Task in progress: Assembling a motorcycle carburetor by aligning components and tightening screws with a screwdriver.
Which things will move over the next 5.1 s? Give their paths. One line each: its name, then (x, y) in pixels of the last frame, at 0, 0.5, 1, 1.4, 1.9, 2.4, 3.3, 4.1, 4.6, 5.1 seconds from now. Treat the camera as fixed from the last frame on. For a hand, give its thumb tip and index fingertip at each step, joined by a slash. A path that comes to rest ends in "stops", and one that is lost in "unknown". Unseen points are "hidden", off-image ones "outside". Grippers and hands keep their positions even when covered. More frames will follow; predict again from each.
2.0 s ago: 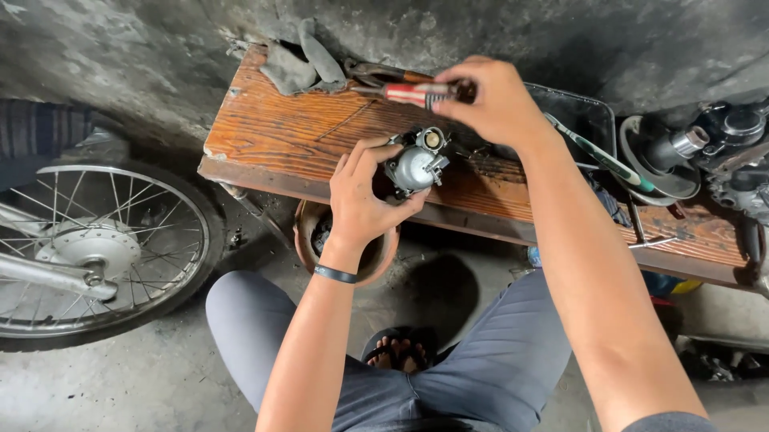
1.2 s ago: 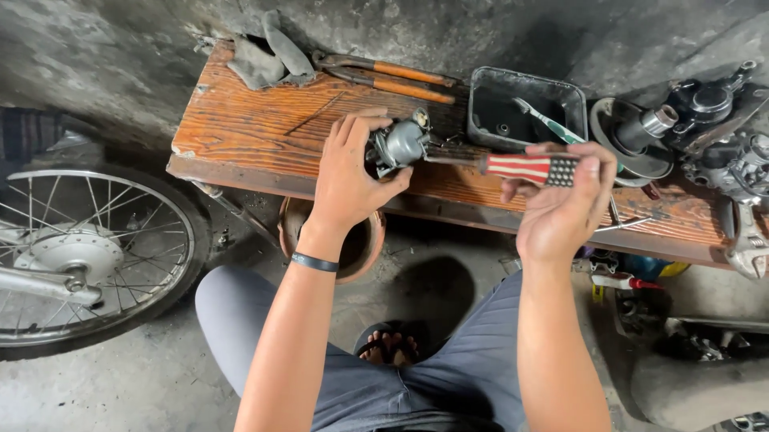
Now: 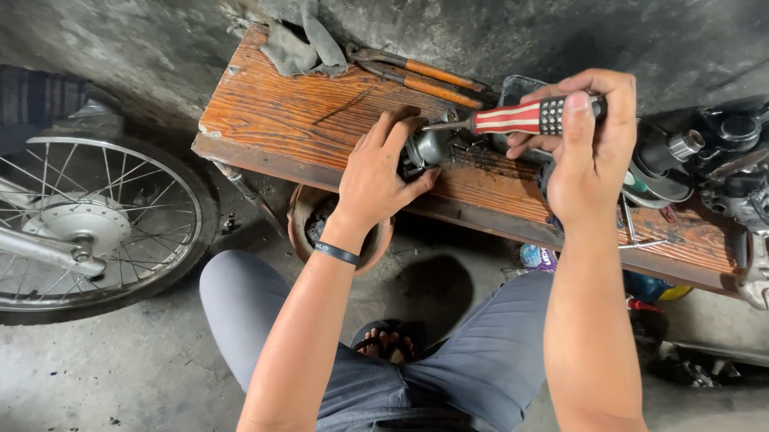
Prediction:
right hand: (579, 100)/(567, 92) (576, 113)/(565, 100) (561, 106)/(563, 55) (572, 111)/(598, 101) (575, 121)/(602, 111) (565, 115)/(604, 108) (554, 115)/(600, 101) (567, 117)/(598, 108) (571, 118)/(601, 102) (555, 106)/(602, 117)

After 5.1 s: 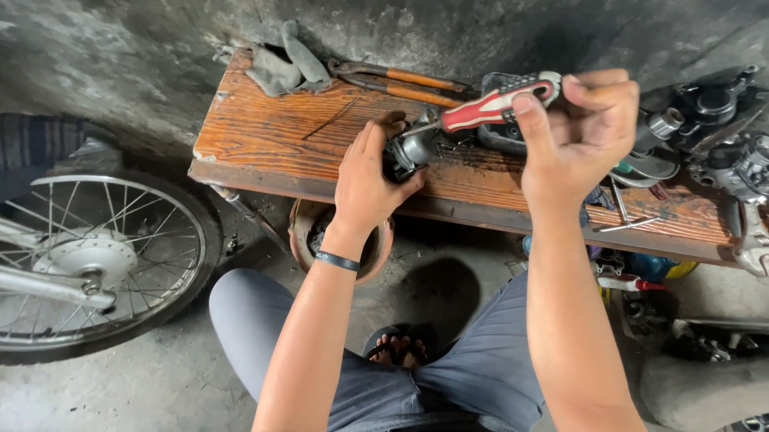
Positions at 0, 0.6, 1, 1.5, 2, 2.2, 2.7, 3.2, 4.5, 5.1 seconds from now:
screwdriver with stars-and-stripes handle: (479, 112) (477, 114) (480, 112) (477, 107) (476, 101) (481, 103) (483, 111) (483, 109) (481, 102) (536, 139)
left hand: (422, 170)/(403, 124) (423, 170)/(404, 127) (423, 168)/(400, 125) (422, 169)/(402, 125) (423, 167)/(401, 126) (425, 169)/(398, 132) (426, 169)/(403, 131) (428, 169)/(403, 133) (428, 166)/(408, 126) (420, 161)/(398, 108)
right hand: (526, 98)/(572, 103) (528, 120)/(563, 98) (526, 104)/(575, 106) (518, 94)/(566, 91) (512, 103)/(565, 63) (533, 106)/(563, 73) (522, 103)/(569, 81) (516, 104)/(567, 75) (512, 103)/(559, 70) (591, 132)/(614, 128)

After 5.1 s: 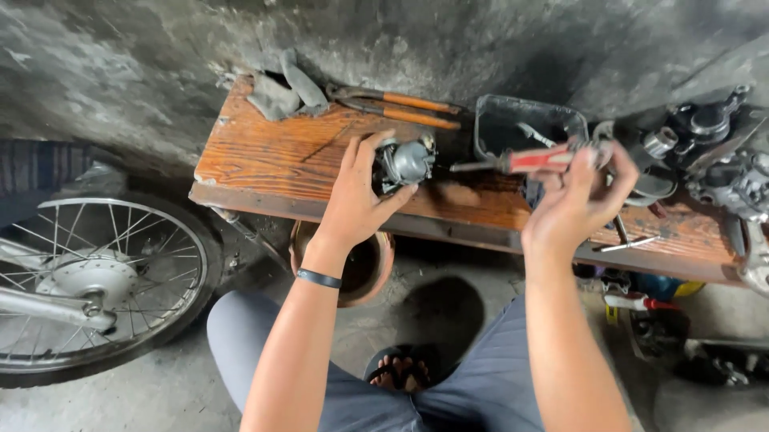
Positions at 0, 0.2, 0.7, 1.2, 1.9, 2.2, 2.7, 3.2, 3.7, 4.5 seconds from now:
screwdriver with stars-and-stripes handle: (529, 161) (514, 174) (503, 178) (496, 176) (496, 178) (493, 177) (490, 178) (492, 181) (485, 185) (483, 190)
left hand: (414, 183)/(392, 132) (410, 190)/(398, 140) (419, 186)/(401, 136) (421, 186)/(400, 137) (421, 188)/(399, 137) (421, 193)/(397, 142) (419, 189)/(396, 139) (419, 189)/(396, 137) (401, 194)/(387, 140) (410, 189)/(416, 116)
right hand: (583, 155)/(606, 150) (568, 169)/(592, 156) (557, 169)/(565, 162) (546, 168)/(555, 160) (534, 170)/(557, 162) (523, 175)/(535, 152) (527, 161)/(525, 163) (524, 166)/(538, 177) (519, 189)/(522, 172) (519, 193)/(516, 181)

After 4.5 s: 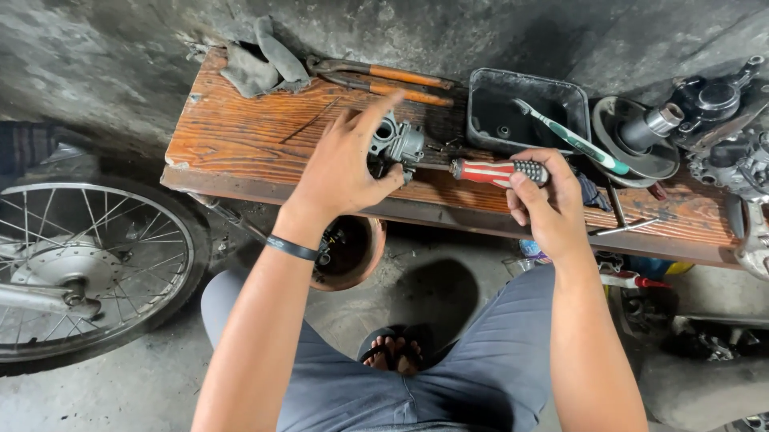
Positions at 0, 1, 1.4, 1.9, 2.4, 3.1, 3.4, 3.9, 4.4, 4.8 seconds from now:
left hand: (400, 171)/(406, 91) (402, 158)/(393, 109) (399, 157)/(390, 109) (400, 156)/(390, 112) (398, 157)/(388, 113) (398, 156)/(386, 113) (397, 154)/(386, 113) (398, 156)/(387, 114) (398, 157)/(388, 117) (397, 161)/(392, 122)
right hand: (516, 175)/(513, 161) (520, 170)/(514, 167) (521, 164)/(504, 178) (528, 163)/(506, 170) (509, 181)/(514, 172) (524, 170)/(514, 166) (524, 161)/(508, 182) (518, 176)/(520, 168) (493, 189)/(500, 165) (481, 191)/(478, 171)

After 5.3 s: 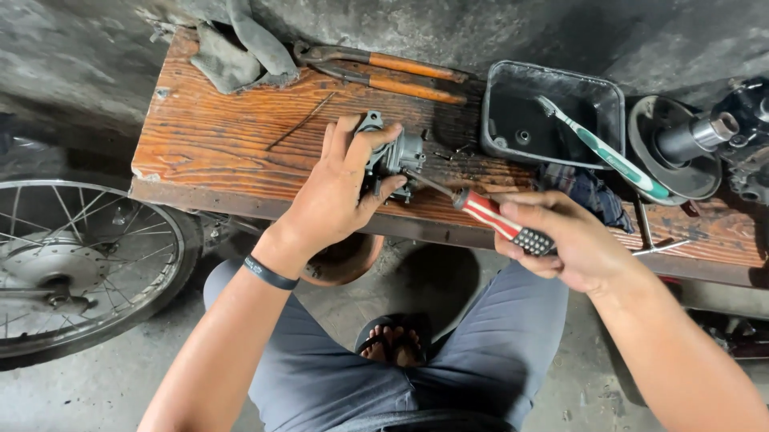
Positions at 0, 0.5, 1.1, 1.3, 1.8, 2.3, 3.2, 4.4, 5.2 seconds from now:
left hand: (399, 179)/(395, 134) (398, 181)/(400, 142) (397, 179)/(400, 144) (397, 180)/(396, 143) (395, 181)/(398, 144) (400, 185)/(400, 161) (398, 173)/(404, 150) (403, 182)/(407, 164) (401, 178)/(402, 157)
right hand: (507, 209)/(483, 211) (492, 210)/(486, 187) (471, 215)/(485, 191) (481, 198)/(480, 232) (480, 183)/(488, 226) (471, 206)/(472, 185) (468, 198)/(478, 231) (478, 198)/(485, 229) (469, 201)/(474, 230)

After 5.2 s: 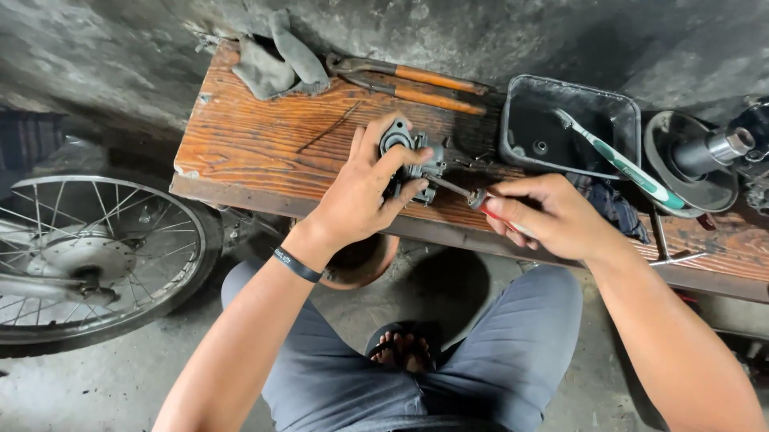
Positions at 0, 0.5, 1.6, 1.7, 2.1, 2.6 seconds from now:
screwdriver with stars-and-stripes handle: (491, 208) (493, 214) (493, 189) (493, 195) (490, 198) (526, 187)
left hand: (422, 180)/(425, 160) (422, 184)/(421, 164) (421, 180)/(418, 161) (421, 181)/(417, 159) (420, 180)/(418, 160) (421, 173)/(412, 125)
right hand: (487, 203)/(491, 232) (482, 234)/(485, 207) (493, 175)/(499, 200) (482, 196)/(490, 190) (481, 214)/(487, 193) (516, 211)/(529, 172)

